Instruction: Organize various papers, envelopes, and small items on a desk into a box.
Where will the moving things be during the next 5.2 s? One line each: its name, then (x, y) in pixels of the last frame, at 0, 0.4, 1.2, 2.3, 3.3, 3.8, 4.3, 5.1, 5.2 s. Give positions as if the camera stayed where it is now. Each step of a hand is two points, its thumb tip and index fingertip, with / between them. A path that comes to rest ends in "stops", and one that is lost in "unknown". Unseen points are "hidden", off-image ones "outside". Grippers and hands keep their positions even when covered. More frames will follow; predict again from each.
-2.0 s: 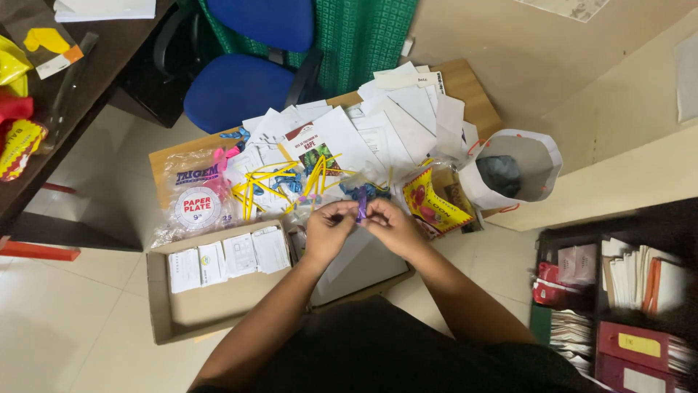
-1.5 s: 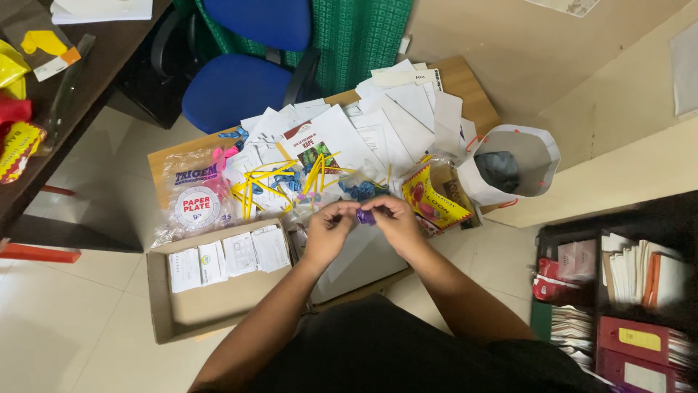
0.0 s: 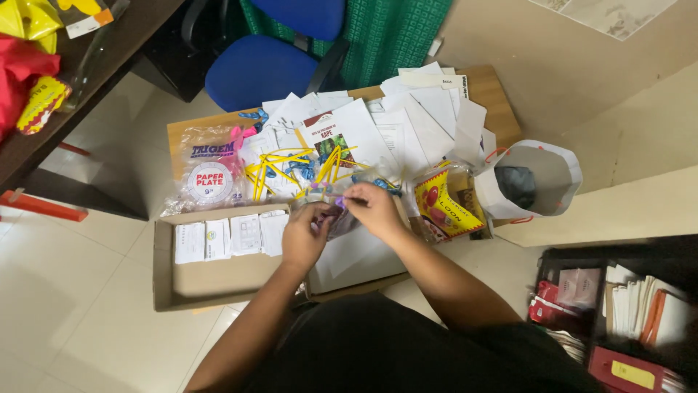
purple balloon: (339, 203) (321, 212) hidden hidden hidden hidden hidden hidden hidden
blue balloon: hidden hidden (376, 188) (402, 217) (392, 201) (392, 206) (380, 214) (391, 209) (401, 192)
left hand: (331, 221)/(326, 208) (316, 230)/(317, 225) (361, 242)/(366, 237) (413, 210)/(422, 203) (390, 199)/(387, 181) (396, 211)/(397, 199) (388, 223)/(389, 205) (405, 216)/(405, 200) (405, 195)/(403, 185)
right hand: (343, 203)/(344, 198) (326, 202)/(325, 197) (382, 193)/(386, 191) (410, 217)/(408, 206) (416, 213)/(417, 207) (405, 208)/(403, 201) (451, 217)/(467, 199) (470, 232)/(472, 219) (484, 232)/(490, 215)

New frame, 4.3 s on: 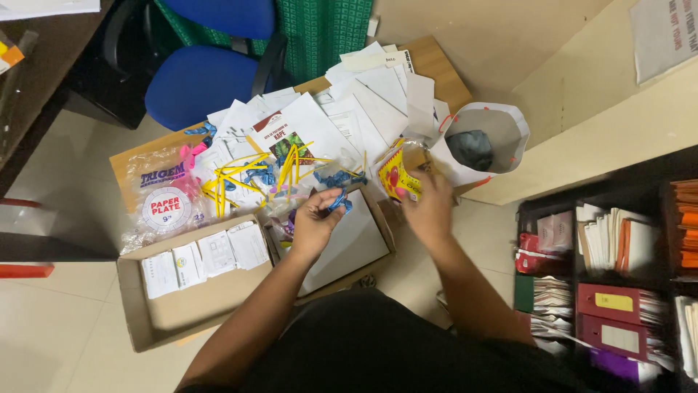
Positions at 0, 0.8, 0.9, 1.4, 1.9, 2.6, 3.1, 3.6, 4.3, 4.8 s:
clear bag of purple balloons: (285, 221) (285, 221) (285, 221) (285, 221) (298, 221) (383, 205) (396, 194) (387, 195) stops
blue balloon: (339, 203) (352, 196) (360, 177) hidden hidden hidden hidden hidden hidden hidden
left hand: (343, 211)/(341, 193) (361, 200)/(358, 185) (361, 180)/(358, 170) (324, 202)/(325, 192) (282, 228)/(269, 216) (350, 176)/(354, 180) (379, 156)/(386, 160) (331, 230)/(331, 219) (184, 290)/(188, 274) (131, 278)/(138, 264)
right hand: (403, 193)/(413, 172) (425, 203)/(424, 191) (437, 200)/(440, 182) (403, 206)/(401, 192) (305, 211)/(304, 195) (420, 208)/(418, 197) (421, 214)/(422, 208) (395, 240)/(407, 229) (252, 258)/(250, 243) (198, 249)/(194, 242)

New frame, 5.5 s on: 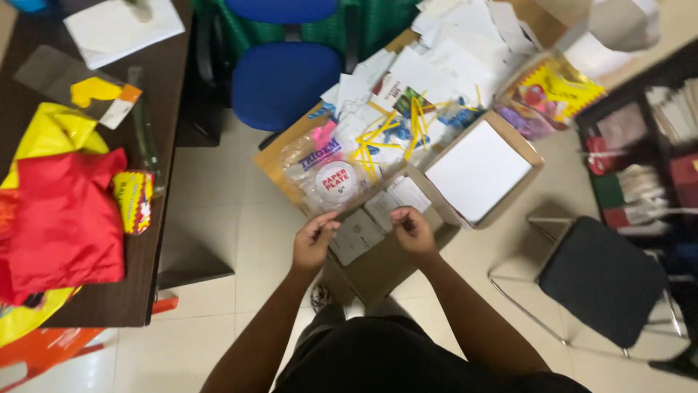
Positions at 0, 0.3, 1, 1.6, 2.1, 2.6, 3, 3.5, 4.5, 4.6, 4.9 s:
small yellow balloon packet: (133, 201) (133, 201) (133, 201) (133, 201) (158, 204) (151, 200) (140, 201) (129, 171) (70, 165) stops
left hand: (331, 227)/(335, 216) (304, 223)/(309, 213) (157, 231)/(159, 223) (171, 243)/(160, 227) (176, 237)/(176, 238) (162, 232)/(168, 231) (146, 225)/(145, 214) (152, 210)/(147, 191) (64, 180)/(55, 169) (97, 168)/(85, 159) (61, 167)/(54, 157)
right hand: (393, 225)/(393, 217) (381, 216)/(380, 210) (200, 196)/(195, 189) (177, 209)/(178, 204) (167, 184)/(161, 168) (178, 177)/(177, 177) (184, 189)/(174, 185) (161, 147)/(154, 144) (124, 142)/(108, 141) (119, 150)/(106, 152) (147, 165)/(141, 165)

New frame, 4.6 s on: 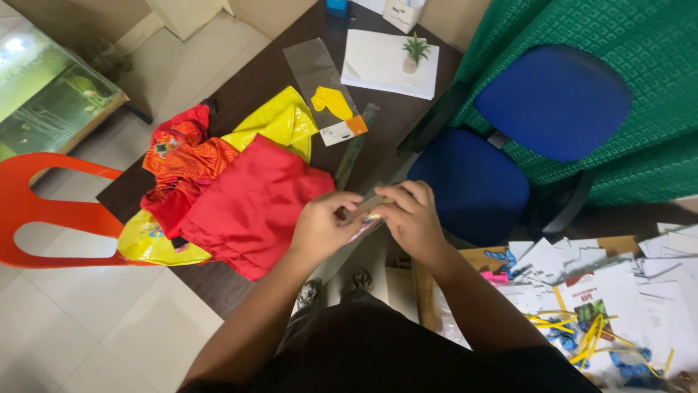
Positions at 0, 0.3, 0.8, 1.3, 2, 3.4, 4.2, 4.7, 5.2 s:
small yellow balloon packet: (366, 216) (363, 215) (472, 308) outside outside outside outside outside outside
left hand: (359, 214)/(354, 197) (334, 192)/(337, 181) (431, 306)/(448, 299) outside outside outside outside outside outside
right hand: (386, 212)/(380, 210) (395, 239)/(390, 235) (434, 332)/(441, 307) outside outside outside outside outside/(669, 389) outside

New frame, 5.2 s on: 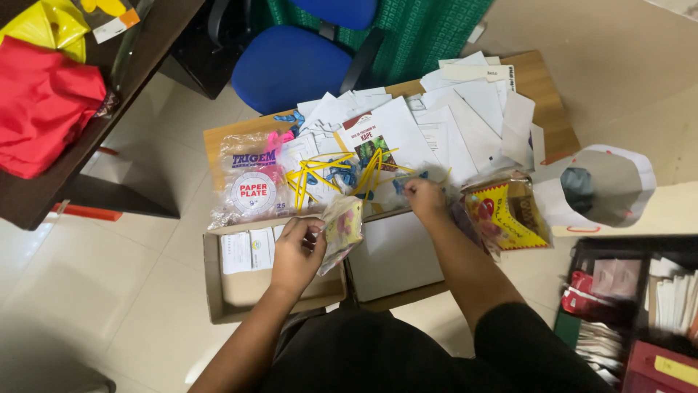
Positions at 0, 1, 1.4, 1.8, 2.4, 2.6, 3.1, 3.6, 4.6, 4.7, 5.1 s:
small yellow balloon packet: (341, 233) (335, 237) (343, 234) (350, 234) (342, 227) (340, 228) (332, 235) (303, 242) (300, 243) (310, 239) (374, 232)
blue balloon: hidden hidden (409, 192) (409, 192) (398, 191) (386, 189) (328, 229) hidden hidden hidden hidden
blue balloon: hidden hidden hidden hidden hidden hidden hidden (345, 182) (349, 178) (363, 180) (421, 202)
left hand: (323, 235)/(321, 226) (318, 237)/(316, 228) (328, 238)/(326, 230) (336, 241)/(335, 233) (326, 231)/(324, 223) (323, 227)/(322, 217) (318, 232)/(316, 222) (278, 240)/(276, 237) (276, 247)/(273, 243) (287, 243)/(285, 237) (353, 230)/(350, 224)
right hand: (406, 196)/(408, 193) (369, 213)/(365, 207) (421, 194)/(422, 192) (424, 198)/(427, 197) (399, 194)/(399, 191) (388, 195)/(388, 191) (332, 236)/(333, 227) (367, 191)/(367, 187) (352, 180)/(359, 179) (355, 178)/(359, 179) (425, 200)/(433, 200)

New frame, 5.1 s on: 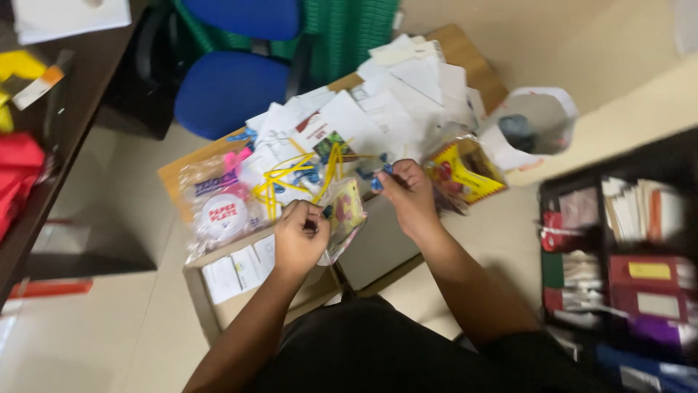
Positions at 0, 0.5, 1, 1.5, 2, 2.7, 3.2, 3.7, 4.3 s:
small yellow balloon packet: (344, 216) (370, 217) (334, 226) (300, 248) (303, 257) (329, 228) (339, 222) (323, 231) (298, 259)
blue balloon: (381, 178) (375, 209) hidden hidden hidden hidden hidden hidden hidden
blue balloon: hidden hidden hidden hidden (360, 179) (382, 167) (364, 191) hidden hidden
left hand: (323, 220)/(319, 215) (352, 210)/(350, 206) (313, 226)/(310, 223) (282, 255)/(278, 253) (283, 263)/(280, 262) (306, 230)/(302, 226) (316, 223)/(315, 217) (300, 234)/(296, 229) (278, 265)/(276, 262)
right hand: (384, 176)/(391, 173) (382, 213)/(390, 202) (373, 190)/(372, 183) (338, 200)/(338, 194) (339, 199)/(341, 194) (390, 161)/(397, 160) (379, 181)/(379, 173) (334, 213)/(334, 204) (323, 205)/(314, 192)

